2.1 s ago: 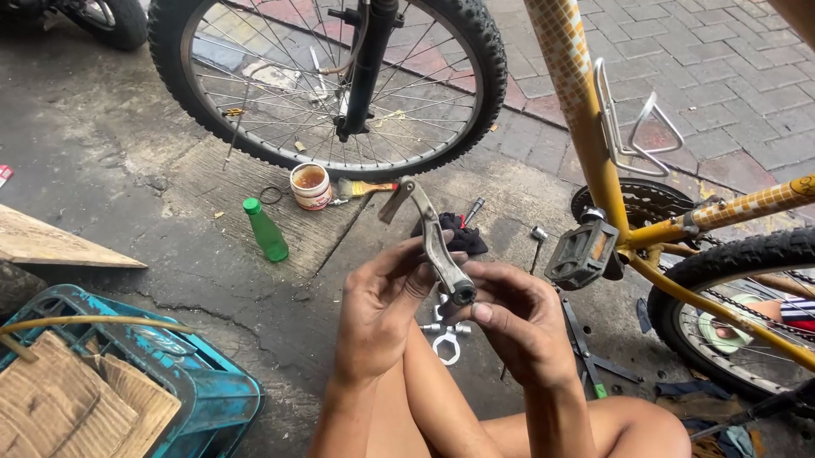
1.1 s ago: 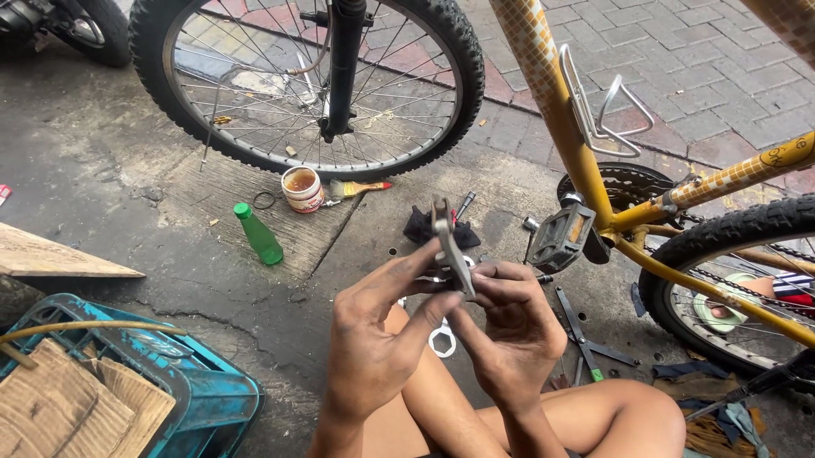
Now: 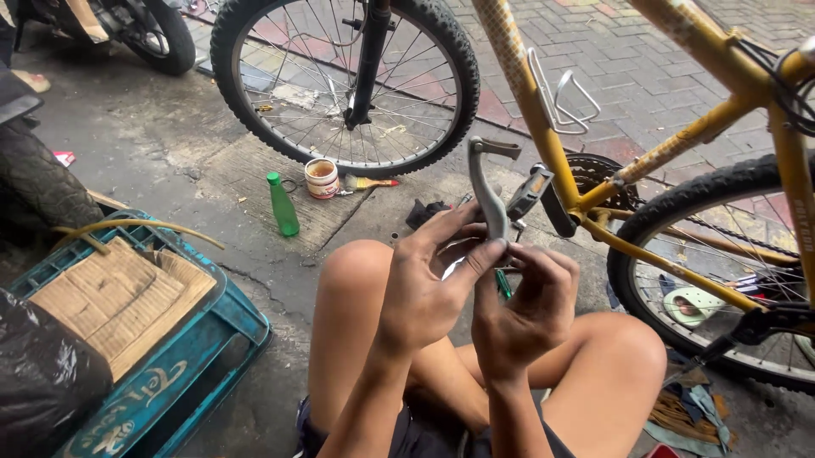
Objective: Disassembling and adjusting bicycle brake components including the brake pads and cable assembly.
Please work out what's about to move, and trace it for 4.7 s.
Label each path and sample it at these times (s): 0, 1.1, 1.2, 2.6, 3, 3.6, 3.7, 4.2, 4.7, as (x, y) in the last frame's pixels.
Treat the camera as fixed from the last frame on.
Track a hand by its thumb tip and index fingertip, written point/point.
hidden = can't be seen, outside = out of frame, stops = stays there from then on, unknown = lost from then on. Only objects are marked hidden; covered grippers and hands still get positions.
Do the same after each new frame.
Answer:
silver brake arm with hinged cable bracket: (486, 197) (392, 85) (379, 74) (341, 28) (337, 55) (325, 63) (326, 61) (329, 59) (333, 63)
left hand: (499, 253)/(496, 206) (400, 121)/(391, 85) (387, 111)/(377, 76) (334, 16)/(345, 11) (325, 50)/(338, 43) (326, 57)/(326, 46) (326, 55)/(326, 46) (328, 57)/(327, 41) (334, 60)/(334, 46)
right hand: (485, 258)/(518, 249) (391, 60)/(386, 21) (387, 66)/(381, 27) (373, 66)/(371, 57) (360, 92)/(361, 85) (356, 89)/(356, 81) (356, 88)/(357, 81) (349, 94)/(357, 72) (354, 92)/(364, 77)

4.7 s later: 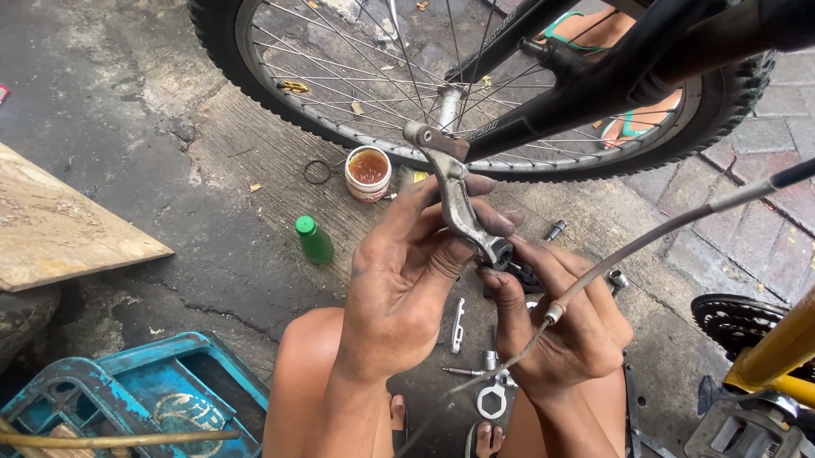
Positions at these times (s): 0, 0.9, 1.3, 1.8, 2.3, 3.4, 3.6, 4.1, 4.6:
silver brake arm with hinged cable bracket: (455, 197) (452, 200) (466, 199) (461, 193) (458, 205) (477, 196) (474, 204) (435, 224) (444, 232)
left hand: (479, 246)/(479, 183) (474, 247)/(479, 164) (474, 251)/(473, 170) (470, 244)/(467, 177) (475, 249)/(480, 175) (481, 240)/(481, 177) (484, 241)/(485, 189) (441, 235)/(445, 150) (377, 208)/(434, 164)
right hand: (489, 268)/(522, 243) (490, 296)/(517, 269) (486, 278)/(522, 249) (490, 270)/(515, 246) (495, 297)/(519, 264) (503, 266)/(517, 252) (504, 271)/(529, 238) (474, 281)/(493, 247) (500, 268)/(531, 252)

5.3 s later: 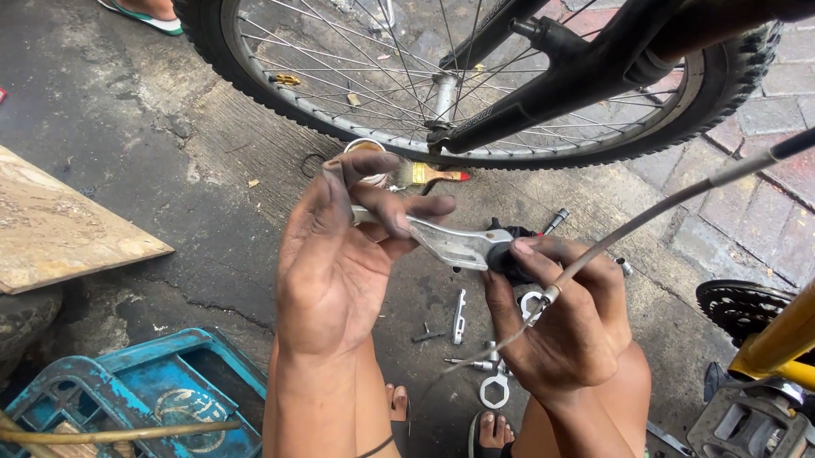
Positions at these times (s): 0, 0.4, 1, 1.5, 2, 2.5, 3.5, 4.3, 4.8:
silver brake arm with hinged cable bracket: (430, 235) (423, 228) (430, 210) (457, 122) (455, 21) (428, 23) (428, 8) (565, 218) (688, 222)
left hand: (333, 191)/(385, 156) (334, 177)/(388, 155) (397, 210)/(414, 143) (480, 67)/(477, 20) (470, 45)/outside (441, 40)/(437, 15) (449, 34)/outside (580, 224)/(561, 221) (690, 240)/(665, 234)
right hand: (495, 270)/(524, 249) (486, 271)/(514, 229) (490, 253)/(510, 217) (461, 208)/(480, 172) (466, 106)/(488, 76) (468, 117)/(484, 86) (480, 138)/(484, 110) (565, 239)/(563, 226) (708, 427)/(726, 390)

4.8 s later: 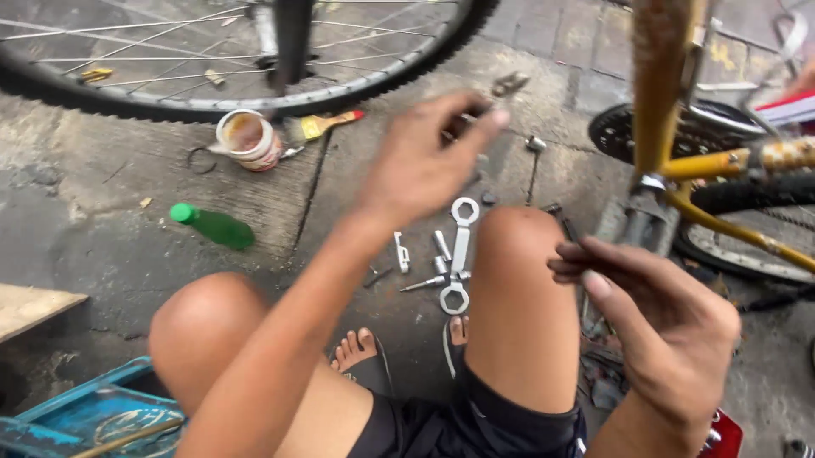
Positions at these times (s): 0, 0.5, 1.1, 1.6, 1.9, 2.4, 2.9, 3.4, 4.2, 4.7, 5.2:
silver brake arm with hinged cable bracket: (499, 99) (430, 151) (359, 112) (319, 118) (304, 114) (305, 117) (299, 117) (281, 113) (308, 128) (296, 132) (325, 153)
silver brake arm with cable clamp end: (401, 252) (401, 252) (412, 202) (396, 133) (391, 168) (383, 142) (387, 147) (365, 142) (387, 159) (399, 159) (422, 165)
left hand: (499, 116)/(493, 120) (428, 163)/(395, 176) (360, 137)/(348, 158) (369, 116)/(369, 135) (393, 145)/(373, 130) (397, 149)/(373, 123) (397, 147)/(365, 119) (368, 124)/(344, 99) (404, 141)/(366, 145) (381, 131)/(359, 143) (359, 168)/(343, 173)
right hand: (583, 286)/(590, 246) (516, 275)/(510, 269) (441, 217)/(434, 210) (469, 151)/(441, 147) (412, 212)/(418, 177) (430, 200)/(448, 162) (428, 203)/(442, 170) (428, 204)/(434, 174) (419, 209)/(414, 172) (438, 200)/(413, 180) (472, 192)/(450, 179)

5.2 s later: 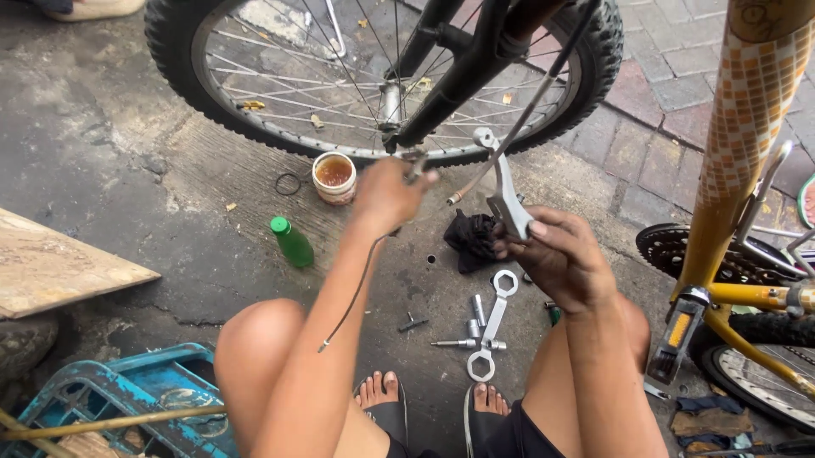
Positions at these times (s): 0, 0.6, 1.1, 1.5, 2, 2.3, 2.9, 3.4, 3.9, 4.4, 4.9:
silver brake arm with hinged cable bracket: (414, 168) (433, 255) (440, 288) stops
silver brake arm with cable clamp end: (504, 188) (476, 169) (500, 162) (467, 85) (362, 32) (359, 10) (373, 3) (382, 5) (369, 65) (377, 70) (374, 62)
left hand: (436, 187)/(417, 190) (433, 278)/(433, 277) (459, 249)/(446, 245) (462, 177)/(494, 136) (372, 58)/(374, 39) (368, 39)/(357, 15) (374, 31)/(368, 3) (378, 24)/outside (370, 41)/(371, 7) (372, 50)/(369, 13) (368, 49)/(363, 14)
right hand: (534, 225)/(514, 211) (487, 222)/(511, 199) (504, 208)/(531, 193) (472, 152)/(499, 142) (426, 128)/(431, 120) (434, 136)/(433, 133) (435, 139)/(434, 138) (438, 139)/(436, 138) (435, 140)/(432, 140) (429, 147)/(427, 145) (430, 151)/(426, 148)

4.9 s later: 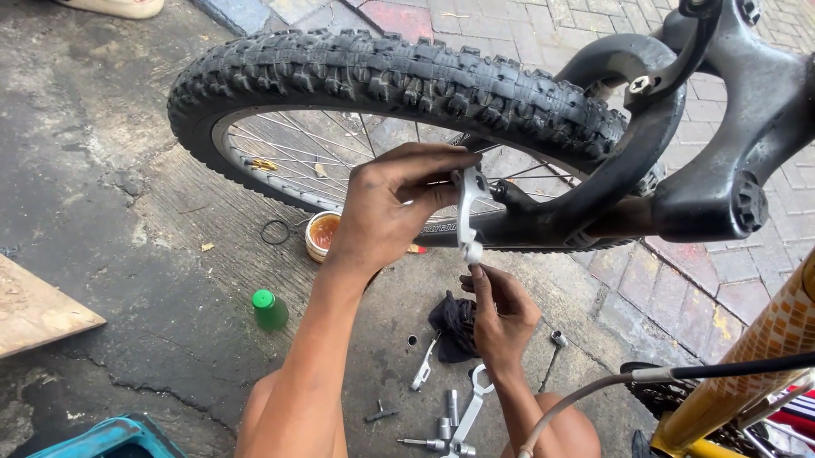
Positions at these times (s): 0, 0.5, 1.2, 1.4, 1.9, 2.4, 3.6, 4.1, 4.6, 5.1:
silver brake arm with cable clamp end: (467, 210) (466, 164) (483, 214) (468, 223) (462, 233) (466, 235) (476, 230) (460, 226) (477, 234) (494, 233)
left hand: (461, 191)/(470, 161) (464, 186)/(458, 159) (481, 198)/(483, 164) (477, 200)/(481, 164) (476, 202)/(478, 178) (478, 207)/(477, 180) (477, 202)/(483, 178) (475, 183)/(481, 160) (486, 175)/(486, 174) (487, 217)/(487, 187)
right hand: (478, 271)/(473, 266) (476, 271)/(471, 269) (480, 273)/(477, 270) (481, 274)/(478, 268) (481, 273)/(476, 267) (481, 274)/(477, 270) (480, 277)/(478, 268) (497, 248)/(560, 211) (503, 243)/(548, 207) (500, 245)/(538, 210)

